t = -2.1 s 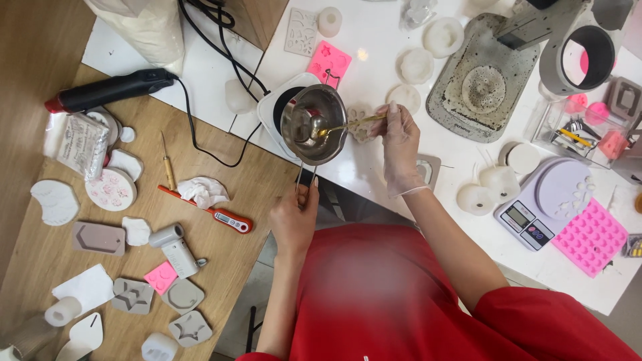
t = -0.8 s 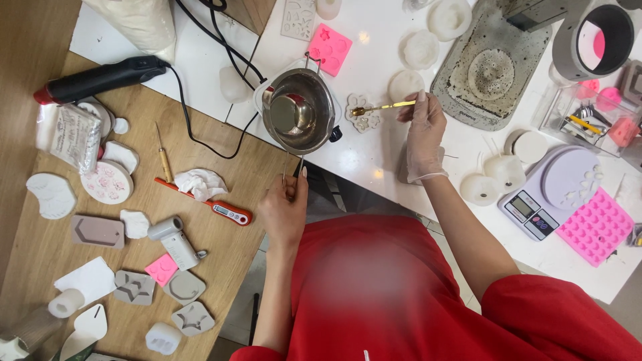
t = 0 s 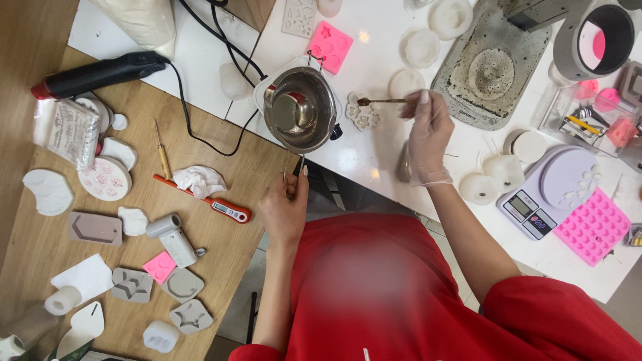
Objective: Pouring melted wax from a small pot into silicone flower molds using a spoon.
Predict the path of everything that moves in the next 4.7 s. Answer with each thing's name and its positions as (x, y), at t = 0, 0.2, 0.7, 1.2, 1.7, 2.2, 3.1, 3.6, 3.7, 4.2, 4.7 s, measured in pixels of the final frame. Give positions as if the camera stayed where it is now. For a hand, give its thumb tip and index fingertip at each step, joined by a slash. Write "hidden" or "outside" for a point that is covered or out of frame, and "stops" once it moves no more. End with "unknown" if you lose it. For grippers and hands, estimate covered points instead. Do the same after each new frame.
small steel melting pot: (300, 109) (301, 110) (312, 112) (312, 112) (301, 110) (304, 111) (301, 113) (308, 113) (312, 113) (317, 115) (308, 113)
long gold spoon: (389, 101) (395, 91) (344, 106) (344, 115) (386, 104) (386, 108) (384, 106) (352, 103) (348, 103) (346, 118) (375, 107)
right hand: (425, 93)/(408, 99) (448, 81)/(429, 86) (381, 92)/(363, 99) (385, 93)/(369, 105) (434, 89)/(416, 98) (424, 93)/(408, 102) (405, 93)/(394, 100) (396, 90)/(377, 97) (390, 96)/(372, 101) (388, 99)/(372, 109) (422, 90)/(404, 99)

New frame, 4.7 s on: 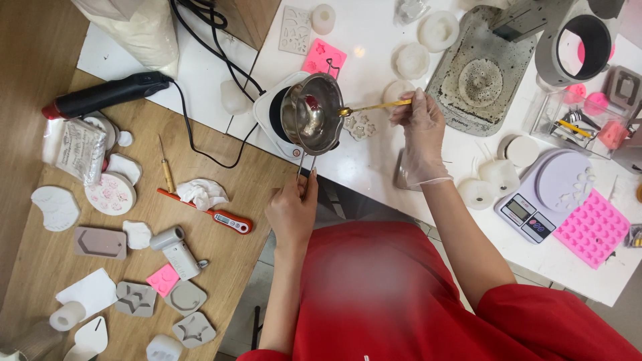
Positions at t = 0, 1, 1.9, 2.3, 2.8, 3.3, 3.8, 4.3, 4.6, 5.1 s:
small steel melting pot: (312, 113) (305, 115) (309, 116) (336, 111) (345, 108) (336, 99) (331, 98) (330, 98) (330, 98) (345, 107)
long gold spoon: (376, 106) (386, 113) (380, 105) (373, 107) (373, 118) (399, 110) (400, 110) (399, 110) (393, 114) (394, 96)
left hand: (310, 172)/(306, 194) (304, 175)/(301, 193) (308, 175)/(305, 194) (329, 169)/(323, 190) (337, 164)/(330, 184) (330, 156)/(324, 175) (327, 156)/(321, 175) (327, 157)/(322, 176) (326, 158)/(322, 176) (335, 161)/(327, 181)
right hand: (421, 89)/(404, 98) (416, 102)/(402, 110) (428, 92)/(410, 99) (412, 103)/(393, 106) (415, 100)/(398, 110) (442, 98)/(425, 105) (440, 98)/(422, 106) (421, 104)/(408, 112) (410, 110)/(401, 118) (445, 84)/(426, 90)

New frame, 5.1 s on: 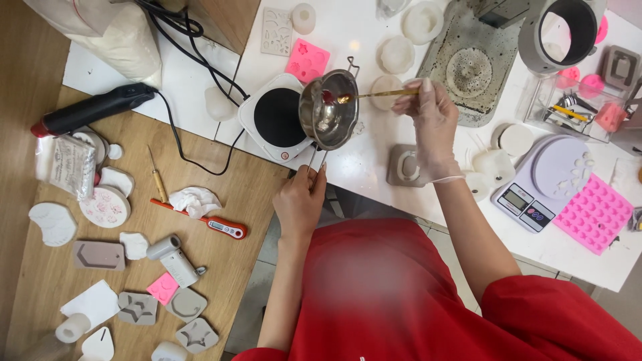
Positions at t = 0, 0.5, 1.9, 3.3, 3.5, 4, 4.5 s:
small steel melting pot: (329, 109) (337, 107) (301, 103) (319, 108) (320, 108) (312, 103) (287, 102)
long gold spoon: (378, 94) (367, 115) (384, 111) (356, 101) (353, 110) (369, 101) (385, 100)
left hand: (322, 164)/(315, 185) (331, 164)/(322, 186) (300, 163)/(296, 181) (315, 166)/(308, 188) (316, 166)/(309, 187) (310, 164)/(306, 184) (293, 166)/(288, 187)
right hand: (430, 79)/(411, 86) (410, 97)/(394, 107) (418, 99)/(403, 107) (395, 90)/(377, 95) (394, 90)/(377, 100) (414, 81)/(396, 91) (428, 86)/(412, 94)

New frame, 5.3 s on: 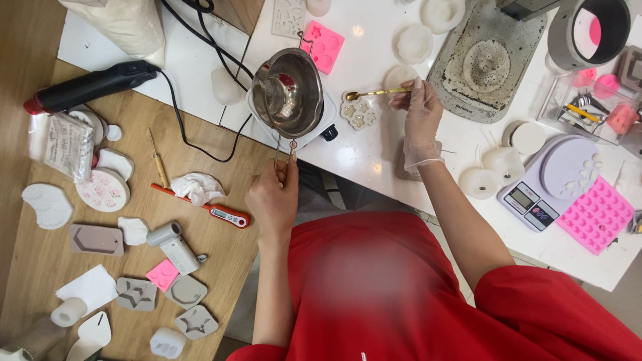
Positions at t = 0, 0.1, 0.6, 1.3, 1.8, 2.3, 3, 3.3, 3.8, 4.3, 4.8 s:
small steel melting pot: (288, 93) (287, 94) (286, 92) (287, 93) (300, 95) (328, 99) (305, 93) (297, 90) stops
long gold spoon: (380, 92) (381, 92) (380, 90) (373, 93) (383, 76) (364, 99) (388, 94) (393, 95) (390, 95) (387, 94) (380, 98)
left hand: (291, 158)/(287, 178) (292, 157)/(288, 178) (290, 159)/(287, 176) (291, 158)/(288, 177) (301, 159)/(297, 178) (322, 160)/(314, 182) (304, 156)/(299, 179) (299, 154)/(293, 178) stops
right hand: (421, 79)/(405, 86) (421, 79)/(405, 86) (416, 77)/(400, 84) (387, 84)/(381, 95) (435, 59)/(417, 67) (407, 81)/(389, 90) (433, 76)/(416, 86) (435, 82)/(419, 90) (430, 82)/(414, 90) (418, 82)/(405, 90) (393, 94)/(387, 102)

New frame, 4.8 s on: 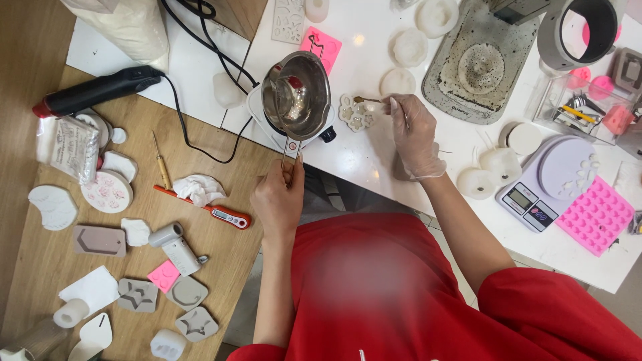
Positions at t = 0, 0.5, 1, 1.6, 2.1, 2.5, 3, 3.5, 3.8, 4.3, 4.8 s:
small steel melting pot: (297, 95) (304, 97) (318, 97) (318, 99) (303, 96) (304, 96) (303, 96) (303, 96) (302, 96) (308, 99) (320, 100)
long gold spoon: (378, 100) (361, 87) (350, 101) (352, 105) (390, 96) (390, 98) (389, 96) (385, 98) (385, 95) (376, 86) (356, 100)
left hand: (298, 158)/(292, 179) (303, 160)/(299, 179) (314, 157)/(308, 178) (314, 159)/(307, 181) (302, 158)/(298, 179) (303, 158)/(299, 177) (304, 157)/(298, 177) (302, 158)/(297, 174) (302, 158)/(298, 175) (306, 159)/(301, 180) (317, 159)/(311, 180)
right hand: (391, 96)/(384, 105) (411, 71)/(390, 78) (394, 80)/(376, 92) (393, 84)/(377, 96) (434, 83)/(418, 92) (433, 86)/(417, 94) (428, 85)/(411, 92) (409, 89)/(396, 97) (411, 87)/(397, 94) (424, 70)/(406, 79) (399, 84)/(380, 91)

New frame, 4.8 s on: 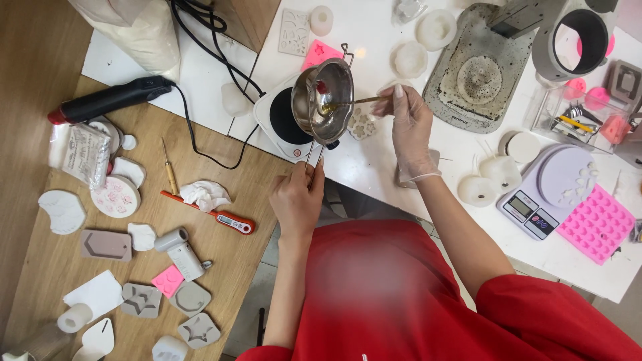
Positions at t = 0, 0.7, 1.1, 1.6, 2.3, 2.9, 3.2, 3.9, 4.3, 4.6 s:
small steel melting pot: (322, 101) (302, 99) (296, 100) (298, 100) (296, 100) (308, 104) (318, 108) (318, 109) (304, 110) (305, 113)
long gold spoon: (357, 101) (381, 97) (384, 100) (384, 101) (376, 102) (365, 96) (353, 102) (353, 119) (393, 117) (390, 124)
left hand: (318, 160)/(312, 180) (301, 160)/(296, 180) (298, 160)/(292, 179) (298, 160)/(292, 179) (296, 161)/(292, 178) (307, 164)/(302, 182) (314, 167)/(309, 188) (315, 168)/(309, 186) (303, 171)/(301, 190) (304, 174)/(301, 192)
right hand: (399, 86)/(381, 93) (423, 83)/(407, 91) (425, 89)/(409, 97) (419, 89)/(404, 96) (394, 96)/(385, 104) (415, 82)/(396, 89) (388, 94)/(372, 98) (393, 101)/(379, 109) (433, 108)/(418, 114) (422, 115)/(408, 120)

